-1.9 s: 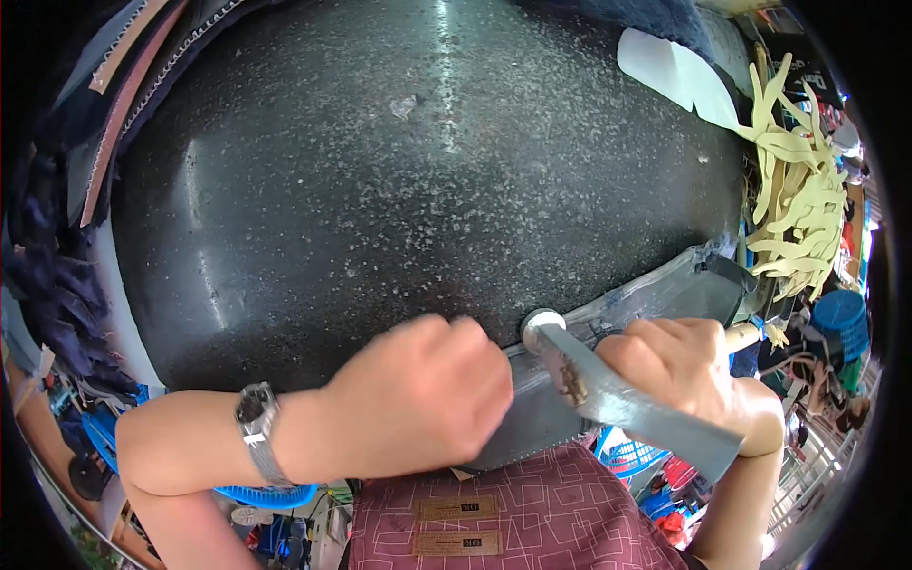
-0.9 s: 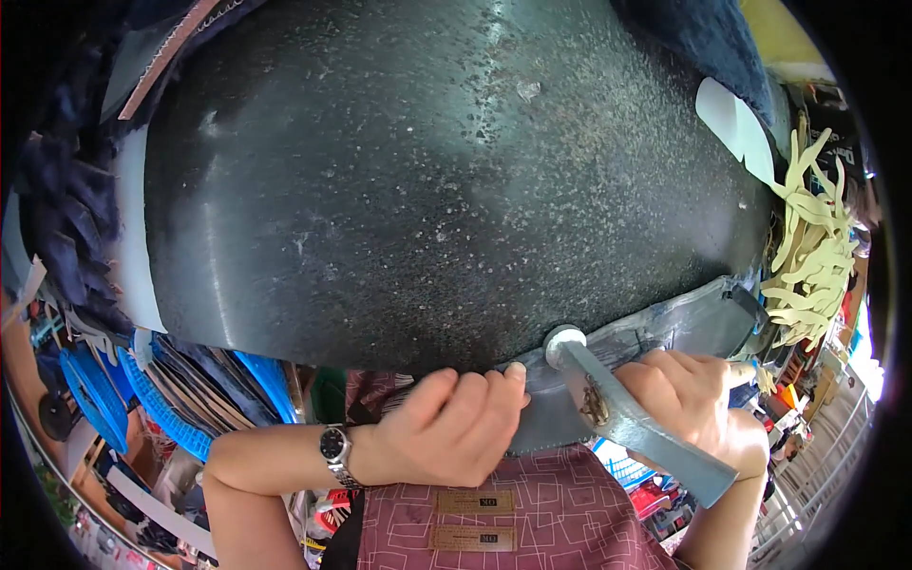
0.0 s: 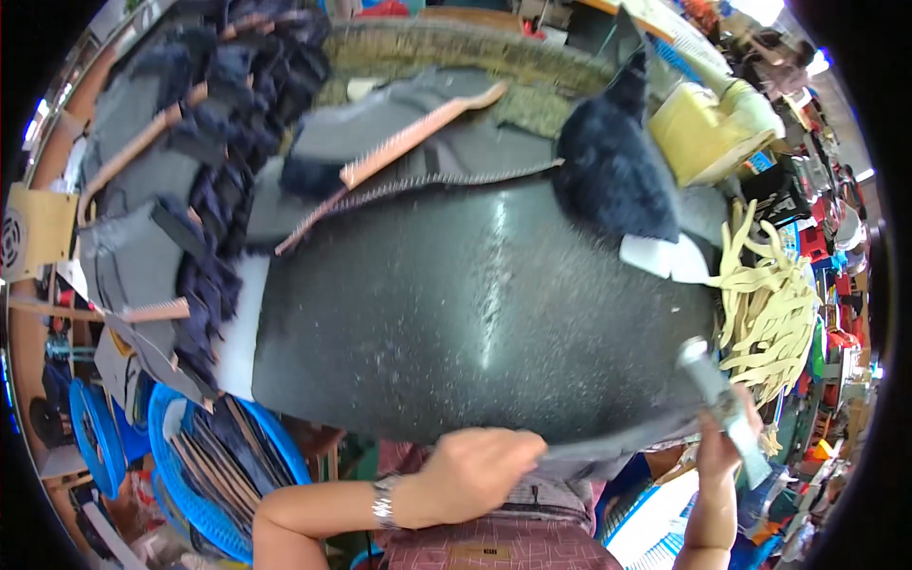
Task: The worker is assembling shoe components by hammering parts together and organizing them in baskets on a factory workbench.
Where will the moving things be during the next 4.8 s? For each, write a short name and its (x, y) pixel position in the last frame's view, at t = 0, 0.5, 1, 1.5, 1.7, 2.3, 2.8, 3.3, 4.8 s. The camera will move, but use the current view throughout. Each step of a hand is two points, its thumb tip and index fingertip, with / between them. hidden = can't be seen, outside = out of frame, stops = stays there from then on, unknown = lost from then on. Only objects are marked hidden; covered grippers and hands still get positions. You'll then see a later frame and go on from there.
metal hammer with wooden handle: (724, 408) (669, 377) (693, 382) (693, 382) (693, 382) (693, 382) (693, 382) (693, 382) (675, 366)
gray fur-lined shoe upper: (584, 453) (354, 94) (354, 94) (354, 94) (354, 94) (354, 94) (354, 94) (354, 94) hidden
gray shoe upper with tan strip: (135, 264) (135, 264) (135, 264) (135, 264) (135, 264) (135, 264) (214, 276) (194, 273) (521, 455)
gray shoe upper with tan strip: (128, 121) (128, 121) (128, 121) (128, 121) (128, 121) (73, 134) (91, 106) (91, 106) hidden
left hand: (529, 466)/(535, 441) (330, 101)/(335, 62) unknown
right hand: (694, 410)/(715, 396) (658, 379)/(670, 359) unknown

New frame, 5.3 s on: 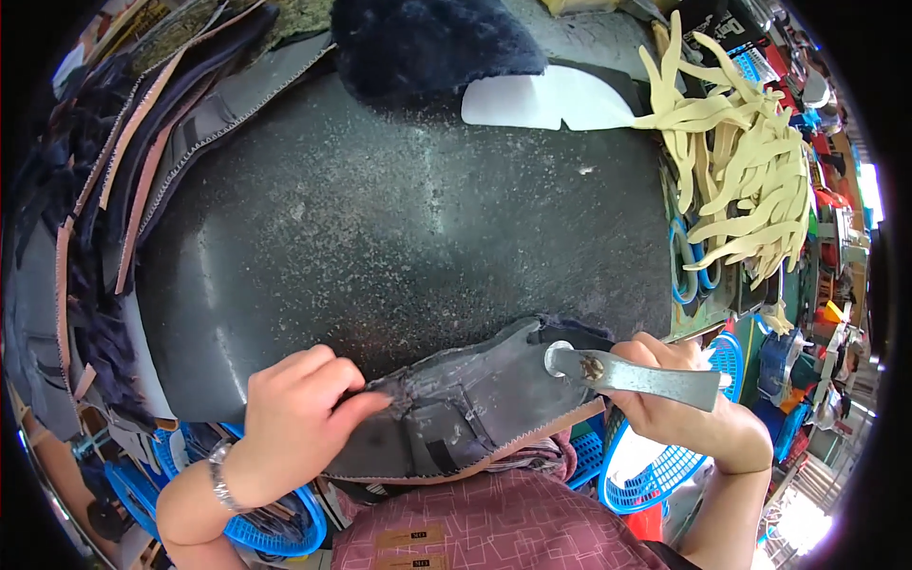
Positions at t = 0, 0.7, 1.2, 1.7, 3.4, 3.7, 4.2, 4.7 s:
metal hammer with wooden handle: (634, 375) (621, 416) (636, 382) (638, 345) (606, 342) (594, 348) (582, 359) (539, 387)
gray shoe upper with tan strip: (449, 413) (476, 408) (461, 393) (434, 396) (429, 414) (451, 409) (448, 418) (448, 424)
left hand: (376, 402)/(342, 399) (512, 350)/(511, 323) (511, 320)/(513, 307) (490, 340)/(507, 333) (497, 366)/(492, 337) (481, 376)/(486, 352) (457, 383)/(467, 364) (411, 416)/(436, 376)
right hand: (608, 388)/(613, 365) (609, 419)/(607, 395) (614, 392)/(611, 364) (606, 379)/(617, 350) (594, 359)/(599, 341) (592, 368)/(598, 341) (583, 368)/(584, 344) (554, 397)/(551, 368)

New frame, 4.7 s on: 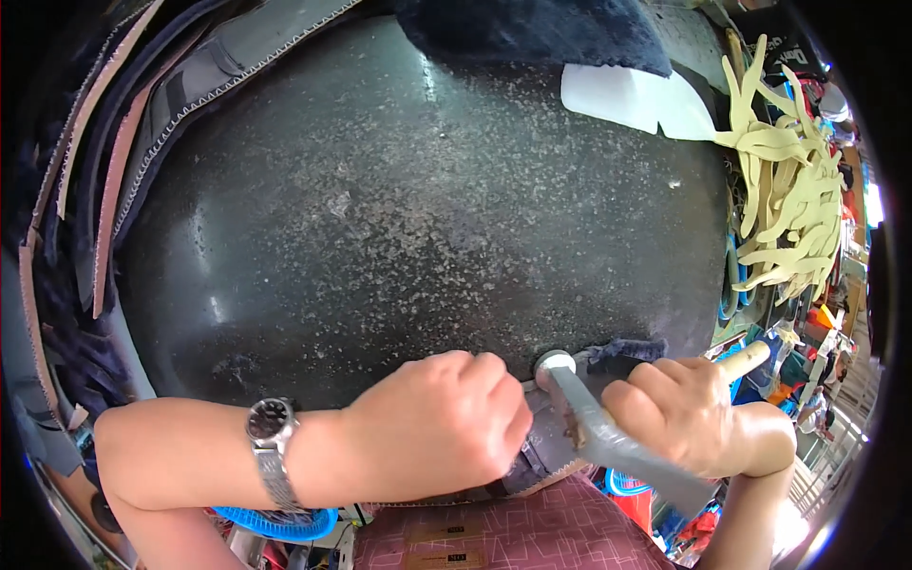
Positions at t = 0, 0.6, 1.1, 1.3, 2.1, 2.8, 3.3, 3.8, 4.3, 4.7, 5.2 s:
metal hammer with wooden handle: (627, 432) (612, 435) (603, 435) (597, 451) (562, 474) (543, 474) (633, 422) (586, 449) (568, 461) (559, 458) (566, 450)
gray shoe upper with tan strip: (506, 449) (496, 448) (491, 451) (494, 454) (484, 456) (479, 459) (554, 422) (550, 417) (544, 421) (530, 419) (544, 419)
left hand: (466, 443)/(493, 397) (463, 435)/(483, 400) (450, 435)/(455, 409) (443, 442)/(463, 421) (412, 440)/(430, 428) (413, 450)/(420, 424) (487, 410)/(488, 400) (461, 429)/(447, 425) (420, 443)/(443, 425) (426, 443)/(429, 419) (447, 456)/(443, 432)
right hand: (619, 423)/(625, 399) (599, 425)/(602, 403) (593, 422)/(593, 401) (586, 442)/(582, 422) (562, 458)/(561, 445) (538, 458)/(525, 442) (621, 428)/(616, 405) (585, 434)/(593, 425) (564, 447)/(566, 436) (557, 444)/(552, 434) (555, 452)/(541, 426)

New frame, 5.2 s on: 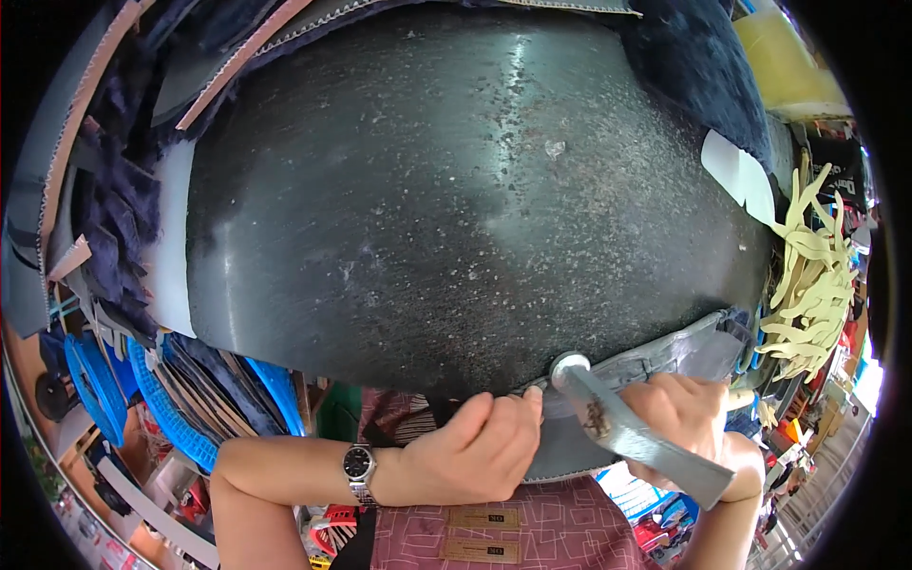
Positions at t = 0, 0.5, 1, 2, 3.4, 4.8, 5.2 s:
metal hammer with wooden handle: (638, 427) (642, 419) (862, 298) (683, 58) (683, 436) (672, 452) (686, 440)
gray shoe upper with tan strip: (606, 406) (606, 405) (698, 164) outside stops
gray fur-lined shoe upper: hidden hidden hidden (151, 303) (574, 420) (579, 420) (583, 425)
left hand: (514, 424)/(522, 396) (520, 412)/(524, 399) (570, 98)/(567, 41) (114, 272)/(102, 233) (538, 391)/(553, 372) (625, 381)/(628, 359) (609, 386)/(623, 378)
right hand: (622, 432)/(628, 401) (626, 419)/(621, 396) (838, 295)/(839, 250) (584, 15)/(609, 9) (663, 439)/(683, 419) (659, 454)/(675, 429) (663, 438)/(681, 418)

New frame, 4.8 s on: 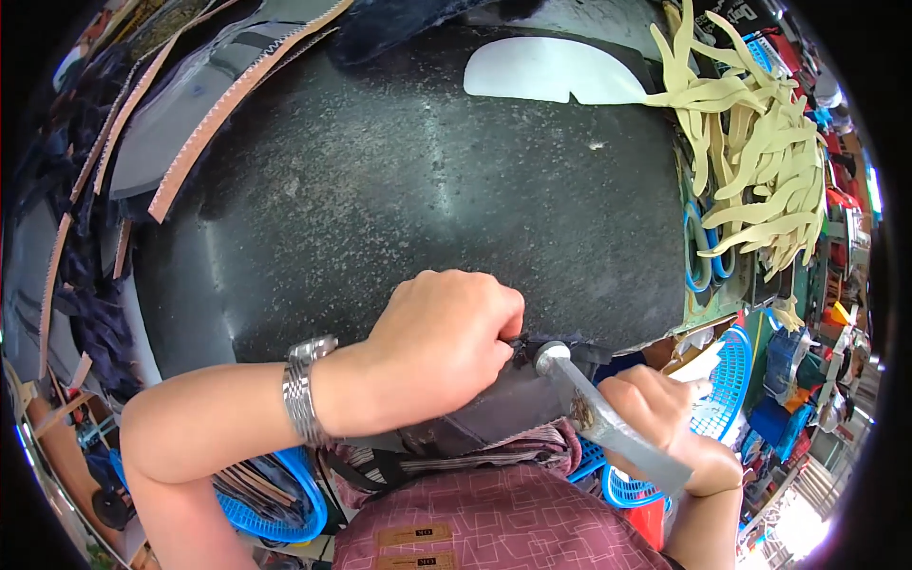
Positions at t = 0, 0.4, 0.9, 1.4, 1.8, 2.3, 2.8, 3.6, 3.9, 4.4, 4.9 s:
metal hammer with wooden handle: (613, 418) (617, 401) (609, 393) (609, 389) (602, 387) (649, 361) (606, 366) (582, 388) (577, 396) (575, 396) (560, 407)
gray fur-lined shoe upper: (456, 406) (452, 411) (453, 405) (464, 396) (464, 405) (500, 392) (517, 384) (488, 398) (486, 404) (478, 405) (451, 415)
left hand: (502, 354)/(501, 328) (481, 363)/(494, 351) (483, 379)/(495, 347) (482, 381)/(487, 360) (493, 379)/(492, 357) (501, 358)/(507, 330) (498, 361)/(498, 344) (448, 383)/(458, 354) (453, 400)/(448, 367) (448, 393)/(448, 369) (414, 397)/(409, 385)
right hand: (601, 423)/(601, 391) (586, 404)/(597, 376) (585, 399)/(599, 373) (593, 395)/(588, 356) (597, 378)/(591, 338) (627, 374)/(610, 329) (592, 363)/(595, 330) (576, 391)/(562, 352) (563, 398)/(551, 360) (558, 391)/(540, 352) (552, 416)/(524, 376)

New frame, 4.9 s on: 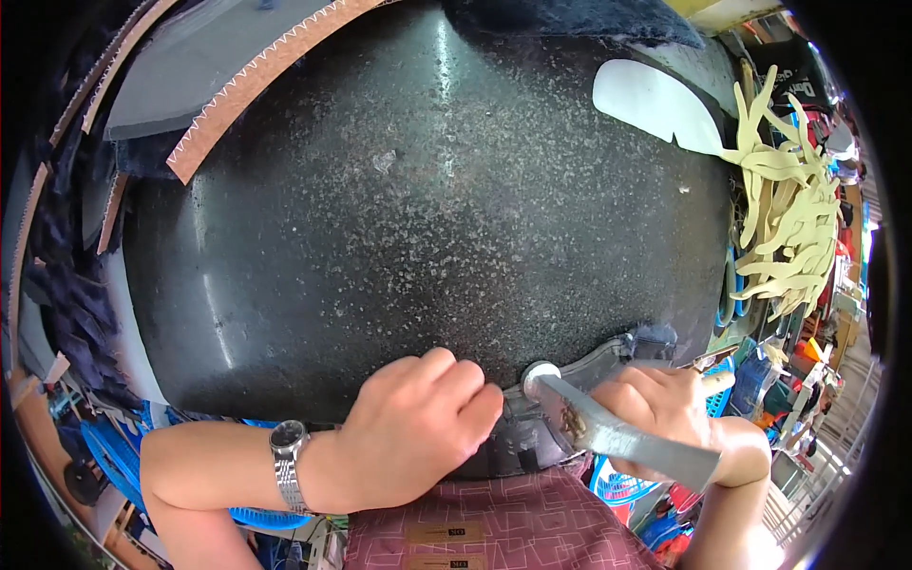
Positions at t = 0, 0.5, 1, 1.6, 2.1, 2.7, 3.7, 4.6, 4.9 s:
metal hammer with wooden handle: (620, 427) (628, 447) (637, 446) (616, 437) (608, 432) (601, 440) (532, 465) (552, 453) (542, 462)
gray fur-lined shoe upper: (520, 435) (531, 433) (544, 432) (542, 438) (520, 433) (515, 430) (483, 433) (471, 439) (476, 434)
left hand: (478, 415)/(476, 403) (484, 430)/(481, 415) (509, 407)/(516, 384) (499, 425)/(501, 398) (463, 418)/(491, 395) (473, 424)/(479, 397) (380, 440)/(398, 416) (404, 429)/(399, 415) (408, 429)/(403, 414)
right hand: (605, 434)/(595, 400) (604, 428)/(606, 395) (614, 452)/(617, 418) (607, 423)/(611, 397) (591, 433)/(590, 400) (580, 427)/(580, 395) (533, 455)/(517, 425) (547, 468)/(517, 415) (533, 450)/(514, 420)

